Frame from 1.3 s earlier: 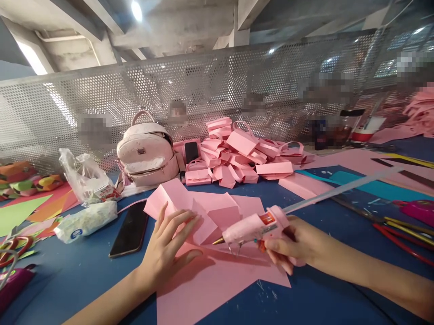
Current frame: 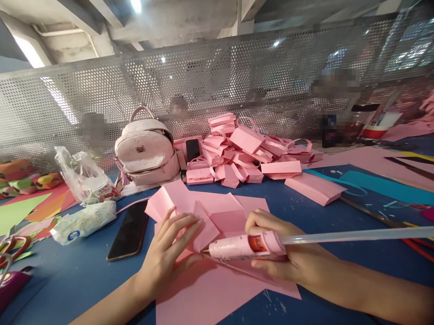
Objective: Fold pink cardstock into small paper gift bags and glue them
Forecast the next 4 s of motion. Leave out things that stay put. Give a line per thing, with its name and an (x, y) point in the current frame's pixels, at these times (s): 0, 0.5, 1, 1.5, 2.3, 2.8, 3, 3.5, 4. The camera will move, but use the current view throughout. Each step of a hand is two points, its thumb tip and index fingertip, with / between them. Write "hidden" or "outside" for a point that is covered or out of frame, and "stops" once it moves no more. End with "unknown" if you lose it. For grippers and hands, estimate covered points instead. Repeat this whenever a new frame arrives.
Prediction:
pink hot glue gun: (250, 246) (251, 244) (257, 241) (263, 235) (267, 232) (250, 242) (255, 240) (263, 231) (260, 237)
right hand: (248, 260)/(261, 251) (248, 254)/(266, 249) (254, 251)/(270, 247) (260, 242)/(276, 243) (264, 238)/(279, 242) (250, 250)/(269, 251) (254, 246)/(272, 248) (263, 238)/(276, 240) (259, 242)/(273, 246)

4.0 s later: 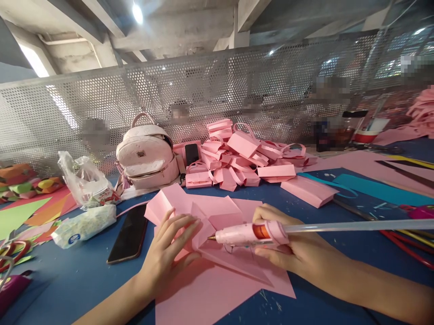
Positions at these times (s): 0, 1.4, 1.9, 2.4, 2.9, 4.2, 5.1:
pink hot glue gun: (254, 235) (274, 196) (290, 202) (302, 206) stops
folded pink cardstock bag: (201, 226) (202, 226) (202, 226) (204, 227) (200, 231) (194, 271) (193, 276)
left hand: (197, 249)/(200, 223) (197, 249)/(200, 223) (197, 250)/(200, 223) (197, 249)/(200, 225) (186, 246)/(198, 224) (190, 276)/(192, 275) (181, 287)/(179, 270)
right hand: (253, 241)/(267, 245) (271, 198)/(287, 220) unknown

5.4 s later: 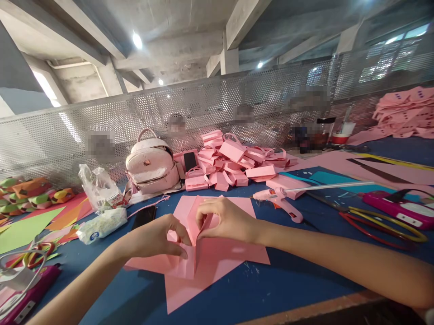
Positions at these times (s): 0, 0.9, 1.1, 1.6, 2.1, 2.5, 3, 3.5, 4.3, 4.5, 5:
folded pink cardstock bag: (193, 246) (196, 239) (198, 234) (203, 232) (206, 226) (206, 220) (201, 214) stops
left hand: (188, 256)/(189, 248) (190, 249)/(193, 246) (188, 242)/(188, 245) (193, 247)/(199, 257) (197, 247)/(201, 258) (211, 230)/(216, 206) (207, 233)/(204, 203) (203, 230)/(203, 205) (198, 231)/(202, 207) stops
right hand: (197, 237)/(201, 231) (203, 232)/(206, 236) (209, 228)/(215, 233) (219, 242)/(223, 248) (215, 240)/(209, 245) (218, 225)/(213, 231) (218, 223)/(214, 227) (219, 224)/(213, 228) (219, 229)/(210, 229) stops

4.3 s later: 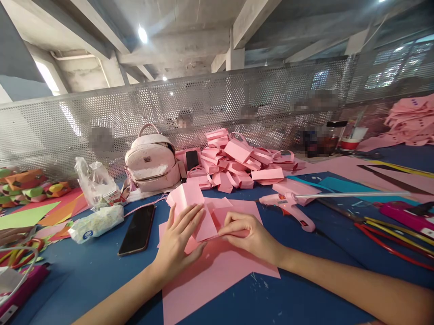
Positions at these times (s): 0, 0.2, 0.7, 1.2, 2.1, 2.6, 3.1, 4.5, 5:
folded pink cardstock bag: (203, 221) (204, 220) (204, 221) (204, 220) (202, 219) (202, 219) (201, 219) (203, 242) (203, 243)
left hand: (201, 237)/(207, 210) (200, 236)/(207, 211) (200, 237)/(208, 213) (200, 239)/(212, 227) (204, 240)/(207, 243) (204, 240)/(208, 245) (206, 241)/(208, 244) (205, 247)/(207, 250) (206, 250)/(209, 254)
right hand: (224, 236)/(214, 236) (224, 237)/(214, 236) (222, 238)/(215, 237) (221, 237)/(216, 239) (219, 240)/(215, 242) (218, 239)/(216, 243) (218, 240)/(216, 243) (211, 239)/(211, 242) (210, 241)/(211, 243)

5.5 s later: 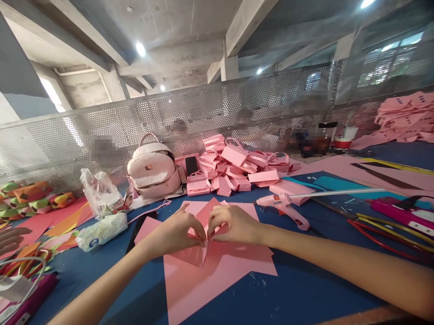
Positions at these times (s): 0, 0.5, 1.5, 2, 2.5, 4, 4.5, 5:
folded pink cardstock bag: (201, 243) (200, 225) (206, 223) stops
left hand: (203, 243)/(205, 248) (199, 211)/(205, 200) (202, 227)/(210, 222) (192, 225)/(204, 231) (200, 226)/(210, 227) (202, 226)/(212, 225) stops
right hand: (213, 236)/(209, 240) (213, 226)/(212, 229) (219, 245)/(220, 249) (220, 249)/(218, 255) (219, 255)/(218, 258) unknown

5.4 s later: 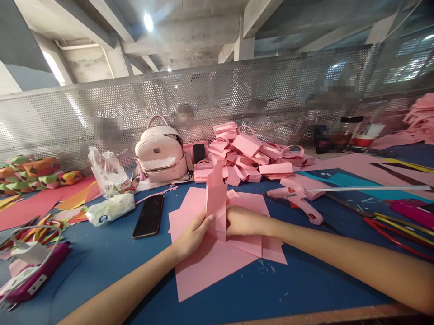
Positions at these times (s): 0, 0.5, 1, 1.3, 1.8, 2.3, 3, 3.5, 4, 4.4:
folded pink cardstock bag: (218, 211) (218, 211) (218, 209) (217, 205) (218, 198) (215, 204) stops
left hand: (215, 212)/(224, 209) (215, 212)/(223, 210) (213, 209)/(221, 205) (218, 217)/(221, 200) (216, 225)/(216, 201) (215, 226)/(217, 223) (215, 226)/(217, 229) (212, 224)/(216, 227) stops
right hand: (222, 231)/(219, 231) (229, 226)/(226, 234) (236, 248)/(227, 235) (239, 229)/(236, 233) (234, 216)/(233, 223) (229, 229)/(229, 232) (229, 230)/(229, 234) (231, 226)/(230, 229) (232, 225)/(230, 228) (233, 222)/(232, 226)

